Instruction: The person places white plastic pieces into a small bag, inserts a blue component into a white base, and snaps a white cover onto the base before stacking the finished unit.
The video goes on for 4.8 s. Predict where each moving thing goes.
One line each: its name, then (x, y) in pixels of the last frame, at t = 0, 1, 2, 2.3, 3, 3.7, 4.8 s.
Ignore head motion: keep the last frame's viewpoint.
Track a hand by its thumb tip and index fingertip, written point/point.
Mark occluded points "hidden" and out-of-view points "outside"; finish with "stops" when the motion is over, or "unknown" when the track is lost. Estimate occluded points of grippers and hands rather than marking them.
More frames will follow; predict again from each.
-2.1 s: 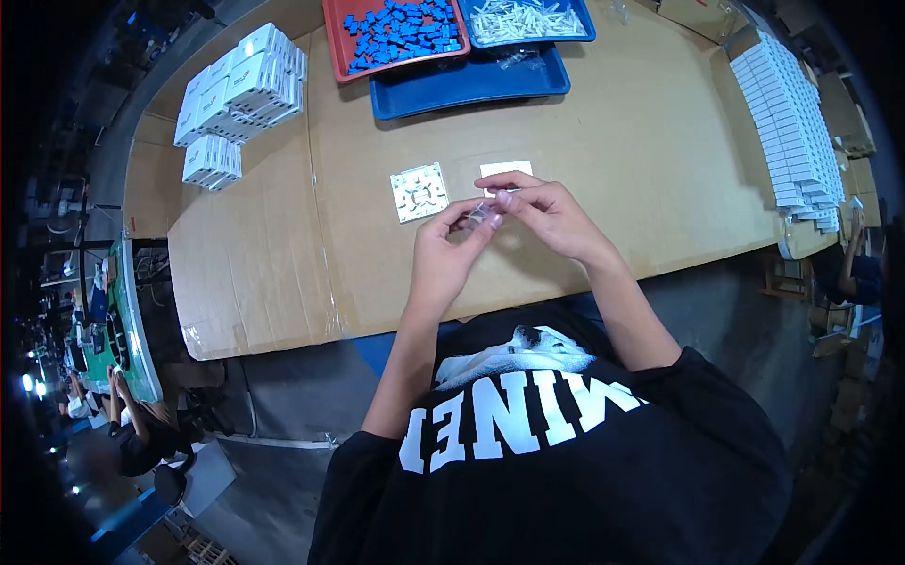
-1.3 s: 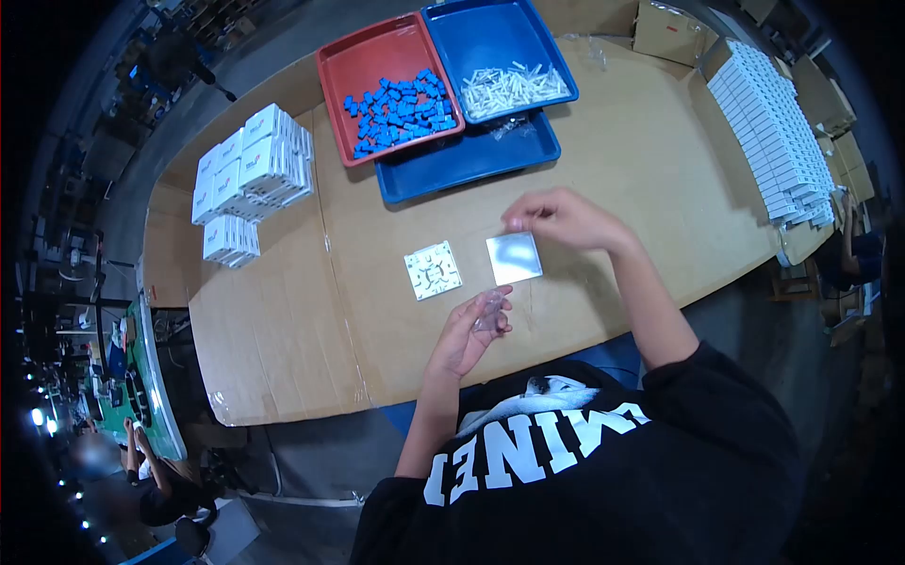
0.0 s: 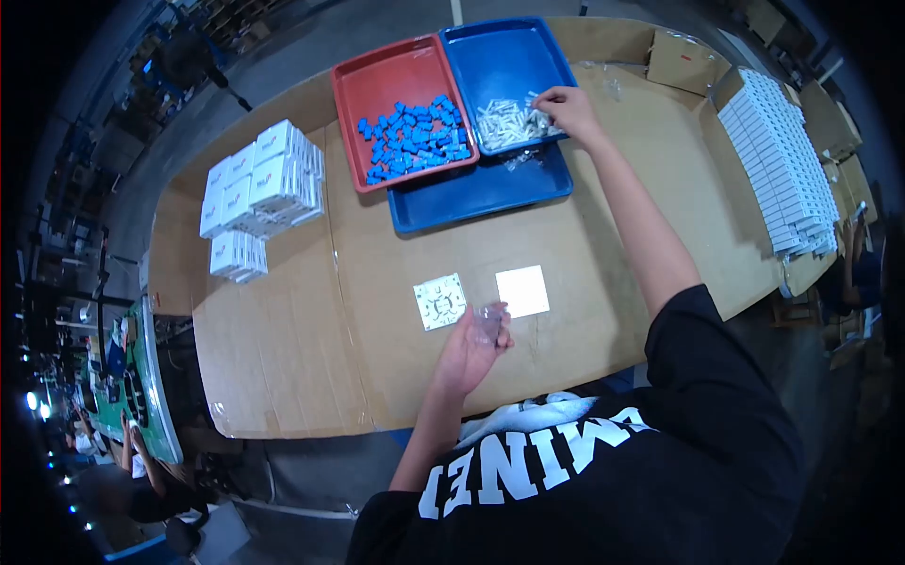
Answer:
small clear plastic bag: (488, 323) (484, 298) (481, 318) (487, 325) (456, 357) (462, 343) (476, 346)
small white plastic piece: (534, 96) (492, 269) hidden hidden hidden hidden hidden
small white plastic piece: hidden hidden hidden hidden hidden (546, 190) (476, 346)
left hand: (467, 308)/(502, 303) (462, 270)/(498, 273) (470, 289)/(497, 289) (476, 296)/(503, 297) (433, 341)/(466, 333) (440, 326)/(472, 318) (457, 328)/(485, 327)
right hand: (535, 104)/(532, 103) (503, 263)/(490, 257) (470, 301)/(471, 312) (477, 319)/(489, 327) (535, 130)/(533, 128) (556, 189)/(550, 188) (484, 339)/(475, 342)

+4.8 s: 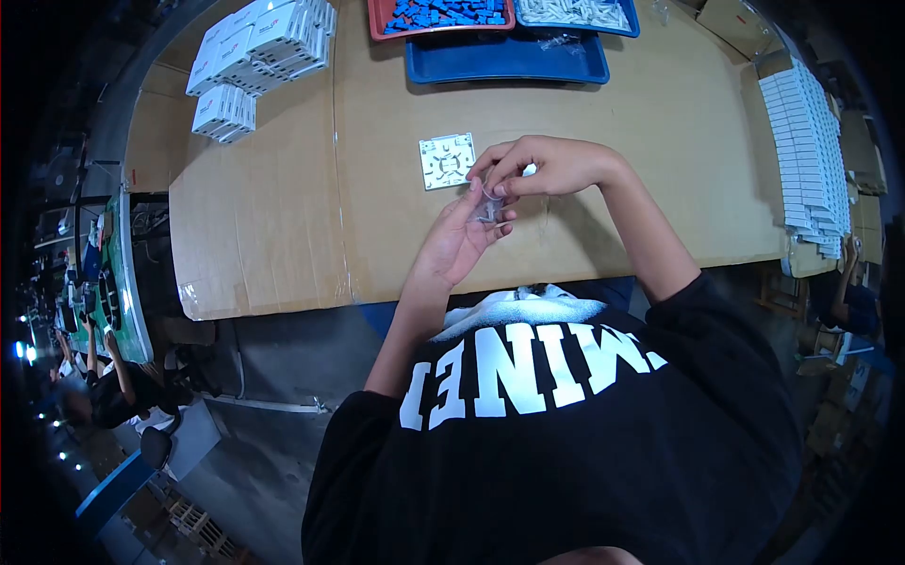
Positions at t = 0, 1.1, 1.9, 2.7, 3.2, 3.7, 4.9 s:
small clear plastic bag: (488, 206) (499, 221) (498, 215) (497, 206) (495, 199) (501, 209) (506, 210)
small white plastic piece: (491, 202) (496, 231) (493, 226) (493, 218) (494, 213) (499, 224) hidden
small white plastic piece: hidden hidden hidden (590, 25) (534, 172) (511, 182) hidden
left hand: (470, 181)/(502, 186) (480, 196)/(506, 192) (479, 193)/(518, 195) (478, 191)/(513, 187) (470, 182)/(506, 176) (478, 191)/(514, 190) (487, 197)/(516, 194)
right hand: (503, 194)/(490, 199) (491, 207)/(499, 216) (575, 8)/(572, 6) (603, 19)/(597, 18) (542, 168)/(537, 165) (521, 181)/(512, 174) (510, 198)/(499, 206)

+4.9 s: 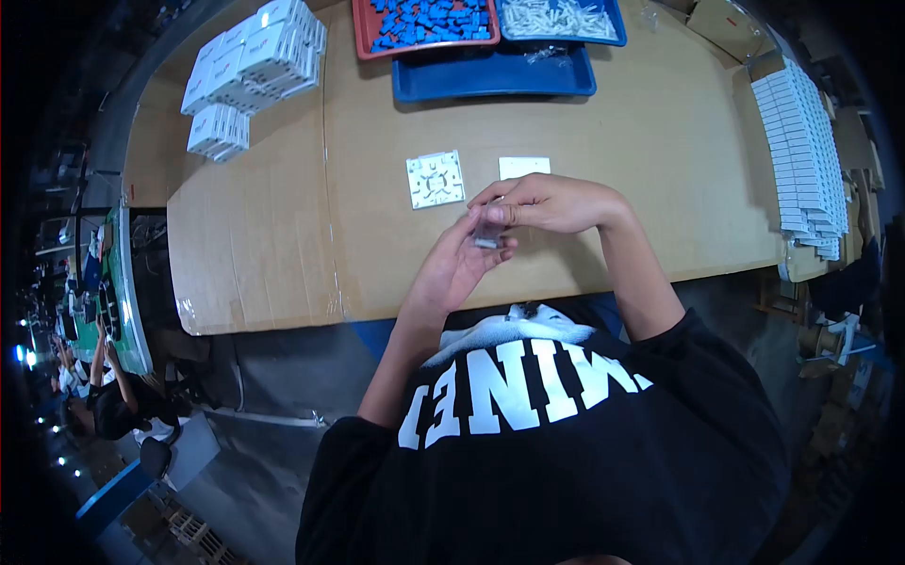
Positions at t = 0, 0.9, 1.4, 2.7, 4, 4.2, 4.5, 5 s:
small clear plastic bag: (488, 229) (484, 232) (483, 231) (494, 216) (483, 230) (481, 235) (478, 240) (469, 229)
left hand: (470, 216)/(498, 212) (465, 213)/(498, 211) (464, 212)/(497, 213) (474, 198)/(506, 201) (468, 212)/(494, 208) (465, 213)/(492, 210) (469, 218)/(493, 210) (446, 218)/(476, 207)
right hand: (489, 218)/(481, 225) (567, 20)/(560, 7) (552, 21)/(547, 14) (525, 182)/(521, 171) (477, 215)/(473, 221) (473, 224)/(474, 228) (475, 236)/(469, 238) (563, 30)/(558, 27)

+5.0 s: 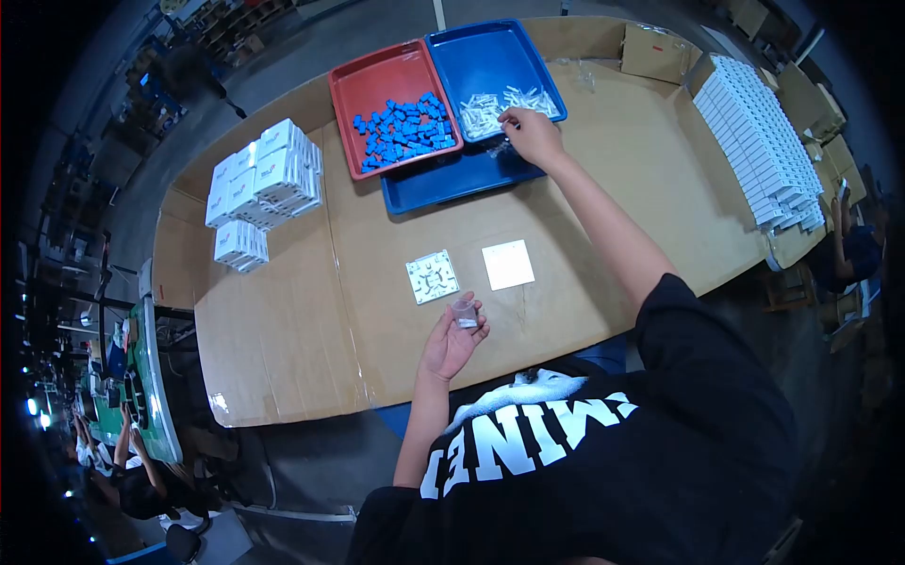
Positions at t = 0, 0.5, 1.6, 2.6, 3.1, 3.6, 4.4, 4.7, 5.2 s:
small clear plastic bag: (465, 314) (468, 314) (465, 301) (471, 319) (472, 299) (460, 294) (459, 298) (463, 299) (460, 311)
small white plastic piece: hidden hidden (498, 245) (469, 306) hidden hidden hidden hidden hidden
left hand: (444, 307)/(468, 294) (450, 307)/(476, 295) (444, 289)/(471, 282) (455, 302)/(480, 301) (468, 300)/(478, 295) (446, 295)/(447, 289) (442, 297)/(441, 291) (446, 298)/(446, 291) (450, 312)/(447, 304)
right hand: (508, 125)/(504, 123) (494, 107)/(490, 108) (502, 244)/(501, 237) (481, 315)/(484, 313) (469, 293)/(461, 275) (472, 285)/(466, 278) (468, 287)/(465, 283) (469, 286)/(467, 283) (464, 305)/(460, 297)

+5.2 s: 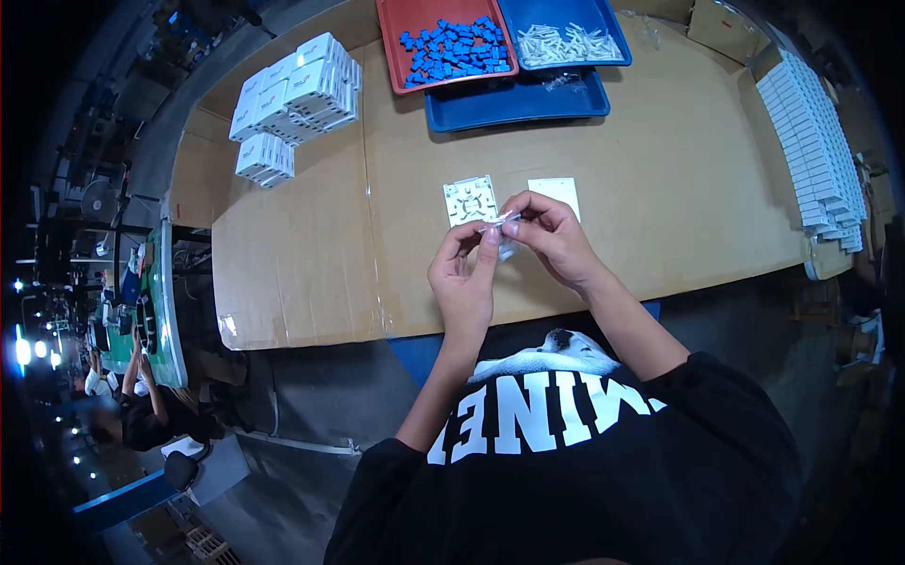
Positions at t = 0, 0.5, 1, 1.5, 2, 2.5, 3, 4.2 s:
small clear plastic bag: (503, 236) (510, 257) (494, 241) (480, 218) (490, 209) (490, 217) (472, 221) (491, 241)
left hand: (493, 235)/(490, 226) (500, 250)/(498, 242) (476, 234)/(482, 228) (459, 220)/(478, 214) (465, 219)/(464, 206) (478, 232)/(476, 222) (463, 231)/(457, 217) (478, 240)/(491, 244)
right hand: (509, 230)/(505, 220) (514, 246)/(516, 240) (504, 229)/(503, 226) (492, 212)/(488, 208) (511, 202)/(498, 174) (494, 226)/(478, 200) (492, 220)/(483, 210) (504, 228)/(493, 229)

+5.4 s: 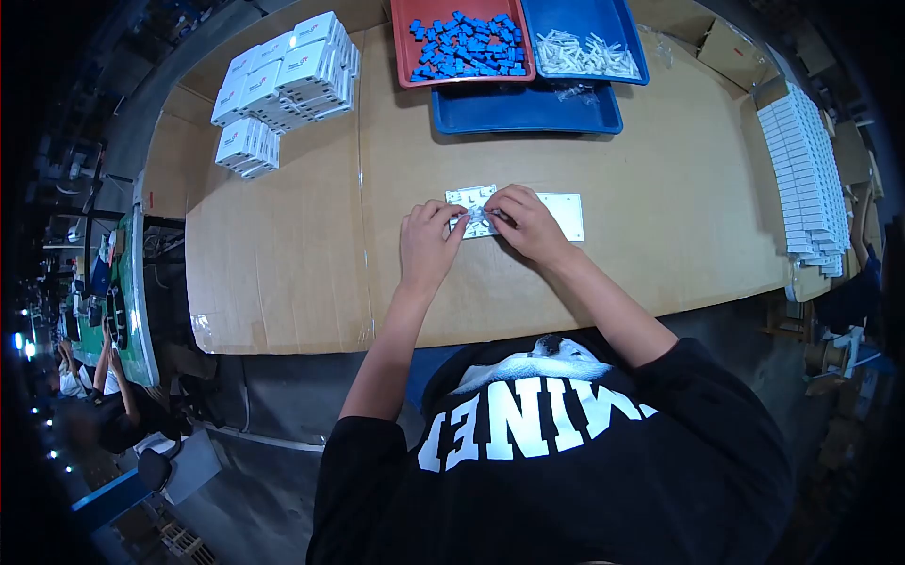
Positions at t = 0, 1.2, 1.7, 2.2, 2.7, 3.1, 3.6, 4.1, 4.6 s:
left hand: (465, 222)/(460, 214) (479, 246)/(475, 227) (484, 249)/(478, 227) (492, 250)/(482, 223) (492, 251)/(485, 223) (498, 252)/(484, 222) (503, 255)/(487, 222) (489, 253)/(460, 210) (489, 253)/(451, 194)
right hand: (494, 216)/(495, 209) (503, 223)/(499, 220) (504, 225)/(494, 215) (505, 225)/(496, 219) (508, 221)/(500, 216) (507, 221)/(503, 216) (506, 224)/(504, 216) (527, 209)/(517, 204) (512, 74)/(503, 66)

